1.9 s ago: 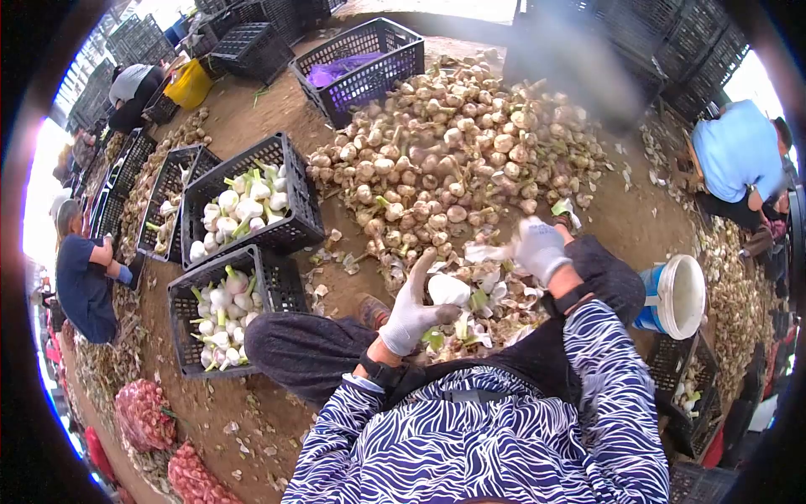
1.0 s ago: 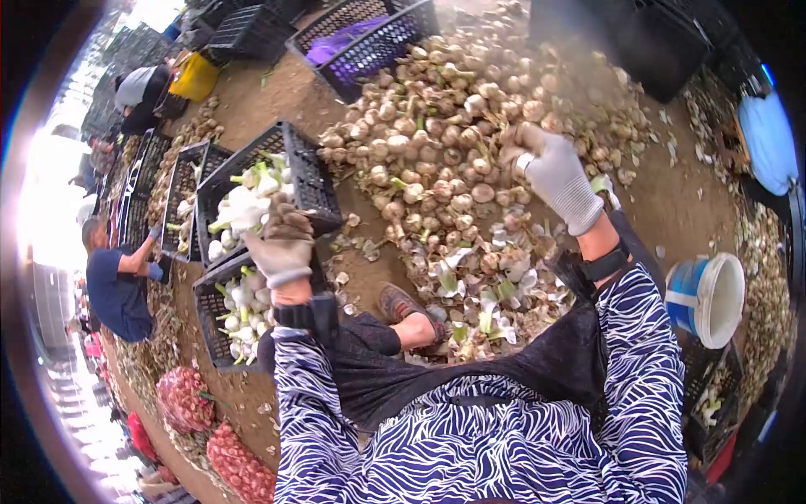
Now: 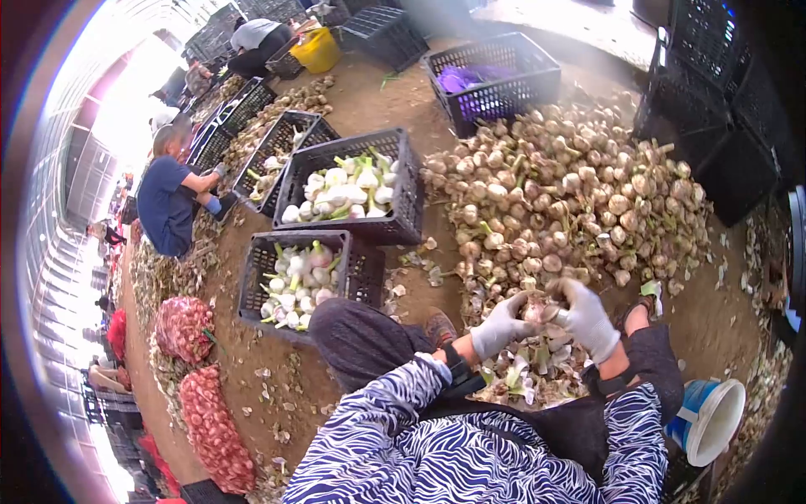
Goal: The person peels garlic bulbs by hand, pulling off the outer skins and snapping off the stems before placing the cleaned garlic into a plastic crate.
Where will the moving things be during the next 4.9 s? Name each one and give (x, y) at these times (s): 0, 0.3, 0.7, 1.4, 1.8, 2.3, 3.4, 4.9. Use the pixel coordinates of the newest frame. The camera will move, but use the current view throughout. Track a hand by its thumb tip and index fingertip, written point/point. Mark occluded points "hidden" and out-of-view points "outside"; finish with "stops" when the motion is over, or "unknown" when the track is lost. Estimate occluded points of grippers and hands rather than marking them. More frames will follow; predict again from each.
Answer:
garlic bulb: (538, 312) (504, 333) (507, 341) (507, 347) (506, 342) (498, 341) (487, 336) (506, 351)
left hand: (542, 327)/(542, 296) (511, 349)/(510, 319) (513, 346)/(516, 326) (493, 328)/(519, 325) (519, 352)/(510, 317) (484, 312)/(521, 326) (469, 319)/(497, 312) (503, 357)/(516, 333)
right hand: (540, 311)/(555, 293) (502, 329)/(509, 325) (518, 338)/(515, 330) (539, 355)/(527, 339) (529, 347)/(525, 332) (520, 344)/(514, 331) (541, 355)/(553, 320) (528, 320)/(530, 315)

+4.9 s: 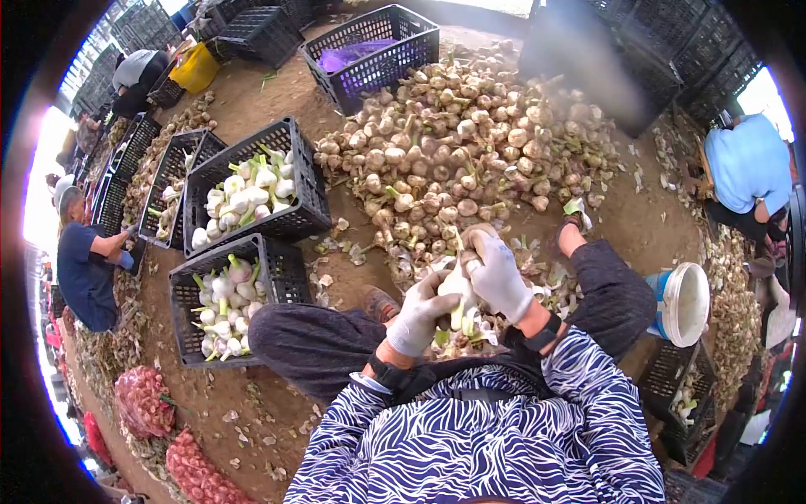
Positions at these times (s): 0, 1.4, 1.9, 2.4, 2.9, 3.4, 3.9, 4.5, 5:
garlic bulb: (456, 291) (460, 267) (285, 159) hidden hidden hidden hidden hidden hidden
garlic bulb: hidden hidden hidden hidden (396, 230) (463, 257) (489, 266) hidden hidden
left hand: (456, 297)/(458, 273) (448, 264)/(451, 270) (387, 285)/(386, 284) (378, 228)/(369, 228) (388, 219)/(391, 220) (462, 250)/(462, 235) (474, 258)/(482, 247) (575, 288)/(565, 252) (574, 287)/(563, 252)
right hand: (466, 253)/(467, 248) (464, 271)/(444, 252) (335, 146)/(339, 133) (509, 180)/(502, 168) (507, 197)/(501, 183) (462, 250)/(465, 237) (514, 264)/(504, 248) (552, 279)/(551, 277) (536, 268)/(536, 263)

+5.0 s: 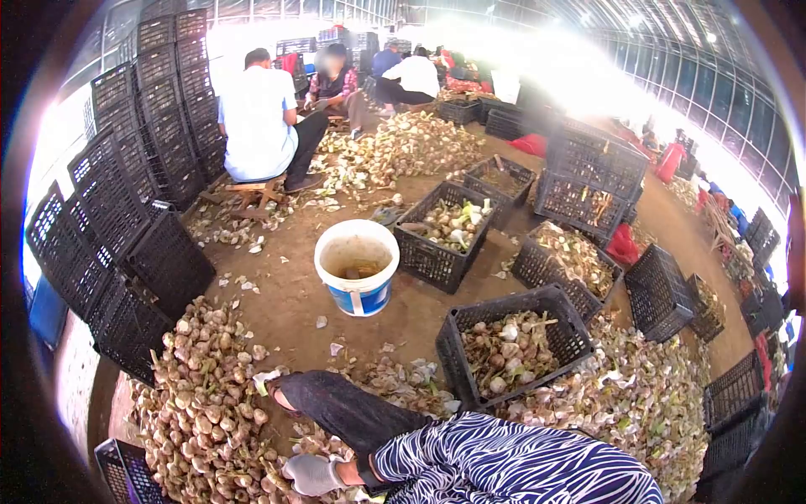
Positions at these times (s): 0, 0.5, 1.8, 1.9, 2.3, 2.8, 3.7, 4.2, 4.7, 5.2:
left hand: (297, 484)/(275, 477) outside outside outside outside outside outside outside outside outside
right hand: (298, 481)/(295, 478) outside/(280, 502) outside outside outside (301, 499)/(290, 493) outside outside outside outside

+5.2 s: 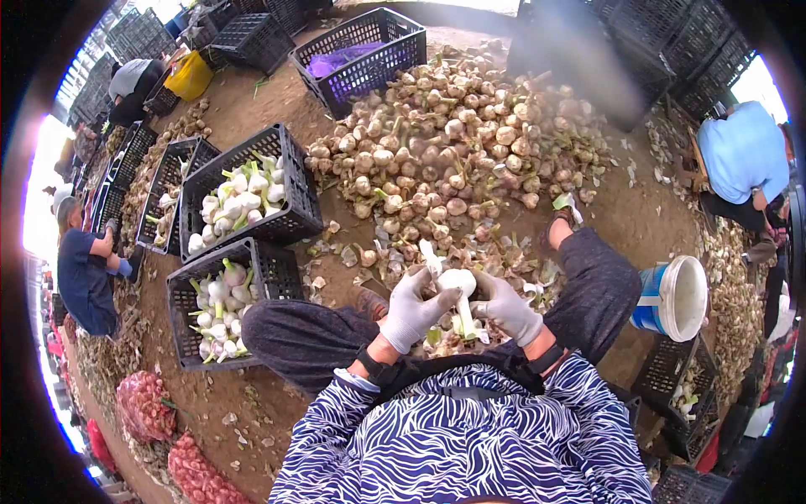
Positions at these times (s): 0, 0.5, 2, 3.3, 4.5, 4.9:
garlic bulb: (456, 285) (458, 291) (383, 264) hidden hidden hidden
garlic bulb: hidden hidden hidden (403, 249) (415, 285) (412, 286)
left hand: (455, 294)/(450, 271) (442, 284)/(441, 276) (361, 259)/(385, 248) (410, 246)/(404, 239) (405, 287)/(399, 252) (386, 277)/(409, 259)
right hand: (465, 311)/(455, 279) (461, 315)/(464, 285) (472, 190)/(467, 187) (494, 146)/(506, 129) (415, 282)/(414, 268) (451, 282)/(425, 261)

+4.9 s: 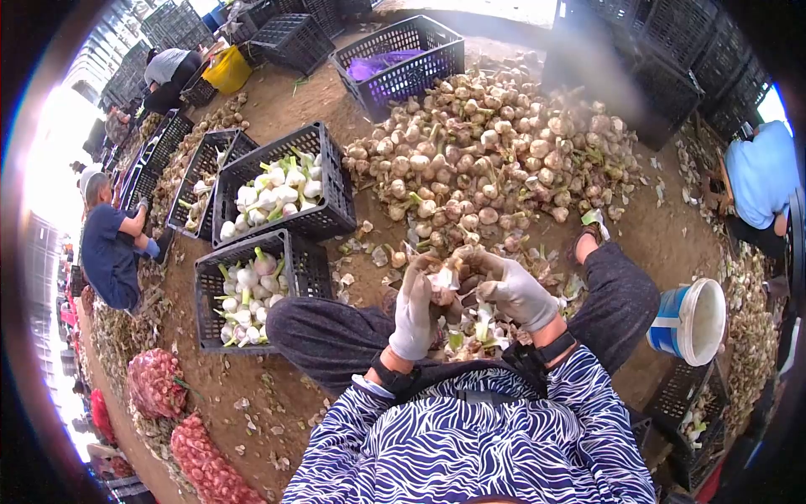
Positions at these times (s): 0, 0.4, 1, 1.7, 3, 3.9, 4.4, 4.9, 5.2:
garlic bulb: (442, 285) (439, 285) (444, 283) (438, 281) (446, 287) (427, 232) (340, 222) (316, 224) (327, 233)
garlic bulb: hidden hidden hidden hidden hidden hidden (370, 239) (389, 247) (396, 250)
left hand: (418, 275)/(441, 260) (446, 289)/(430, 270) (419, 262)/(452, 269) (426, 262)/(442, 267) (444, 269)/(445, 279) (420, 204)/(443, 196) (330, 200)/(332, 181) (310, 209)/(311, 186) (316, 204)/(327, 199)
right hand: (479, 283)/(457, 263) (457, 284)/(454, 275) (466, 273)/(469, 261) (455, 293)/(453, 280) (461, 295)/(463, 285) (490, 224)/(480, 215) (382, 240)/(392, 220) (394, 262)/(388, 251) (391, 257)/(394, 244)

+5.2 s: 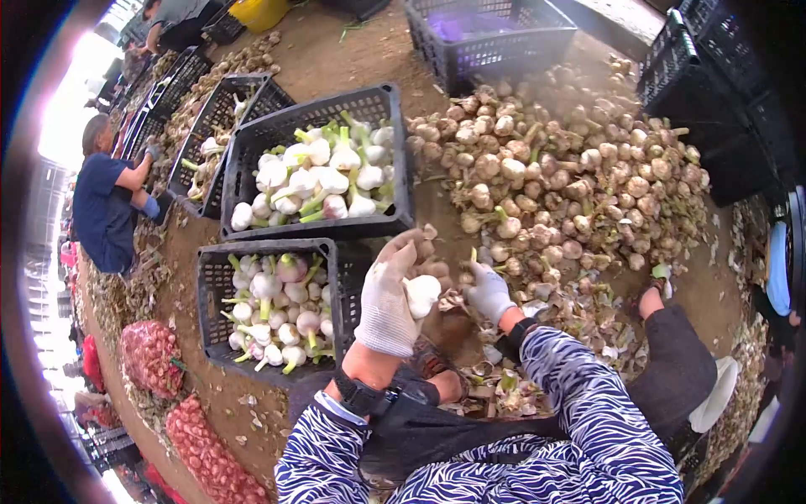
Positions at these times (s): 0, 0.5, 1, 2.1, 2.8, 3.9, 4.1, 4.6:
garlic bulb: (421, 294) (497, 377) (504, 400) (508, 399) hidden (537, 413) (554, 423) (579, 423)
garlic bulb: (469, 277) (526, 338) (532, 363) (535, 359) (525, 351) (566, 372) (578, 382) (602, 377)
left hand: (408, 247)/(420, 231) (533, 349)/(529, 312) (539, 384)/(539, 348) (544, 383)/(540, 338) (544, 379)/(526, 336) (560, 362)/(578, 361) (581, 387)/(585, 360) (605, 384)/(603, 365)
right hand: (463, 287)/(467, 269) (555, 348)/(556, 308) (545, 370)/(547, 360) (564, 367)/(557, 346) (551, 356)/(547, 342) (586, 381)/(587, 363) (596, 383)/(589, 369) (605, 369)/(600, 354)

